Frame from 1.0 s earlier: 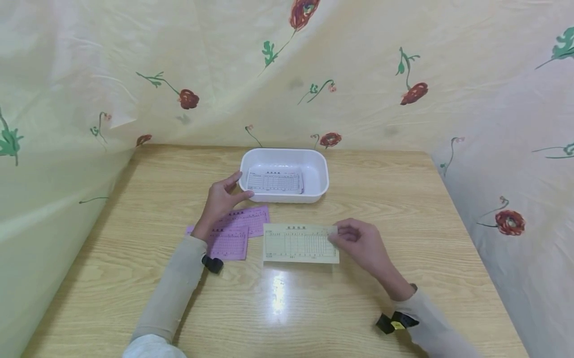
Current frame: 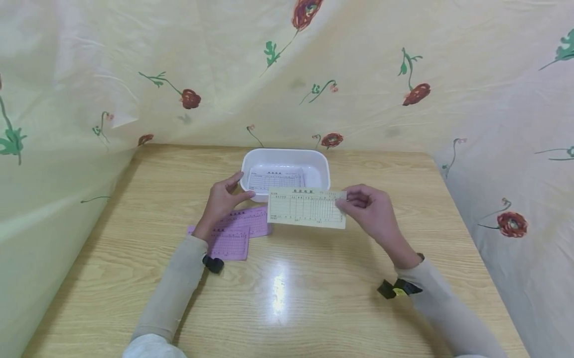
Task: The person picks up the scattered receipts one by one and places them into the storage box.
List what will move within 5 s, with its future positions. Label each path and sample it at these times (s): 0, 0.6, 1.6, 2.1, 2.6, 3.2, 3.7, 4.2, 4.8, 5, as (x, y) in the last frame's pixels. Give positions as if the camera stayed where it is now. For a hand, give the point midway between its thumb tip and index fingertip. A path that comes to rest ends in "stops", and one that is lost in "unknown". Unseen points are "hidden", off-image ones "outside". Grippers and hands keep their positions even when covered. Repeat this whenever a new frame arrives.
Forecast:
pale yellow receipt: (307, 208) (307, 182) (292, 163) (281, 167) (278, 174) (276, 183) stops
right hand: (349, 199) (348, 175) (328, 155) (316, 157) (309, 162) (310, 159) (307, 166) (294, 188) (282, 209) (281, 213)

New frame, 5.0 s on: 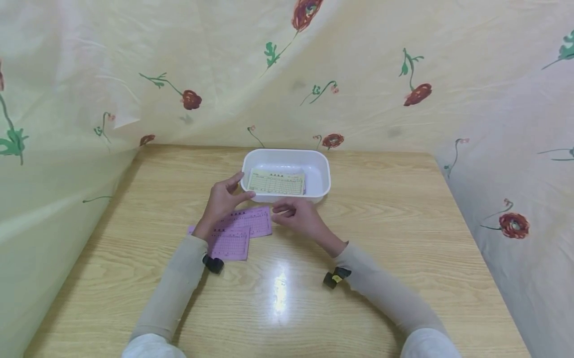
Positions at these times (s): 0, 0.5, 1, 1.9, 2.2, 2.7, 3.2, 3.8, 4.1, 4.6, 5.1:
purple receipt: (246, 221) (246, 221) (246, 221) (246, 222) (245, 221) (247, 220) (251, 220) (257, 218) (264, 219) (276, 210) (282, 187)
right hand: (282, 213) (279, 216) (279, 218) (272, 218) (272, 217) (276, 214) (280, 214) (290, 210) (299, 208) (314, 200) (325, 181)

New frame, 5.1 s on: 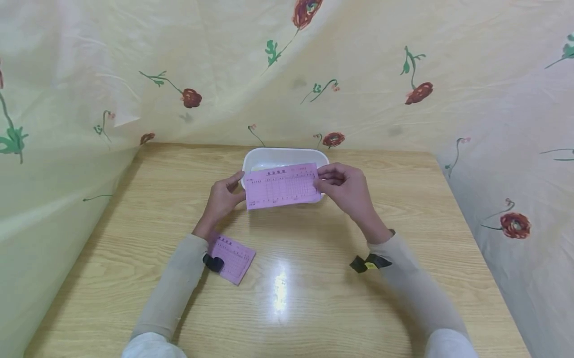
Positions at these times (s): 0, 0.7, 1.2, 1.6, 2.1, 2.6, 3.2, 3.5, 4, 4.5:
purple receipt: (283, 186) (285, 161) (282, 163) (279, 169) (278, 178) stops
right hand: (325, 180) (327, 159) (320, 160) (315, 163) (309, 166) (310, 167) (305, 178) (298, 192) (282, 222) (271, 240)

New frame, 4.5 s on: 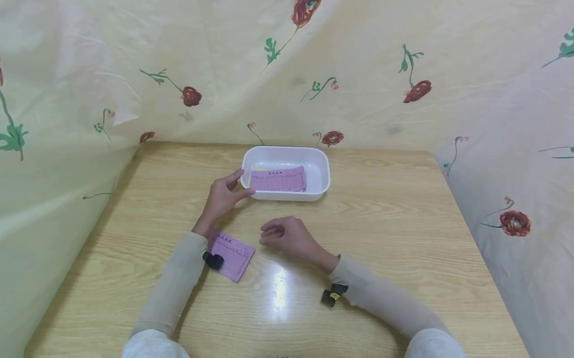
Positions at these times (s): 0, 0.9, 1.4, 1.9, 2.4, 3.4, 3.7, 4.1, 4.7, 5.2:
right hand: (270, 237) (263, 254) (261, 253) (256, 255) (258, 248) (253, 251) (251, 248) (257, 246) (262, 239) (263, 234)

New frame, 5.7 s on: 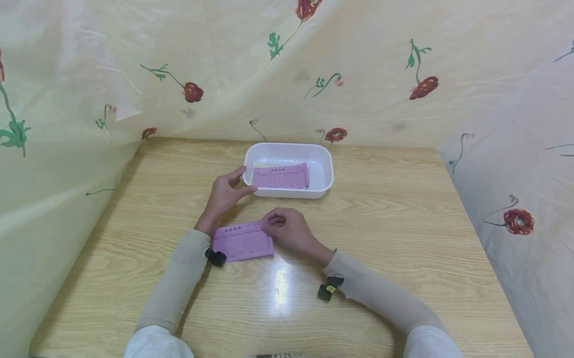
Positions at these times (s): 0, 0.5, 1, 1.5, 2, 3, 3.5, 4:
purple receipt: (241, 241) (250, 236) (264, 227) (273, 204) (278, 178) (284, 159) (282, 166) (280, 172)
right hand: (272, 226) (285, 220) (299, 210) (313, 189) (321, 164) (320, 146) (315, 154) (312, 158)

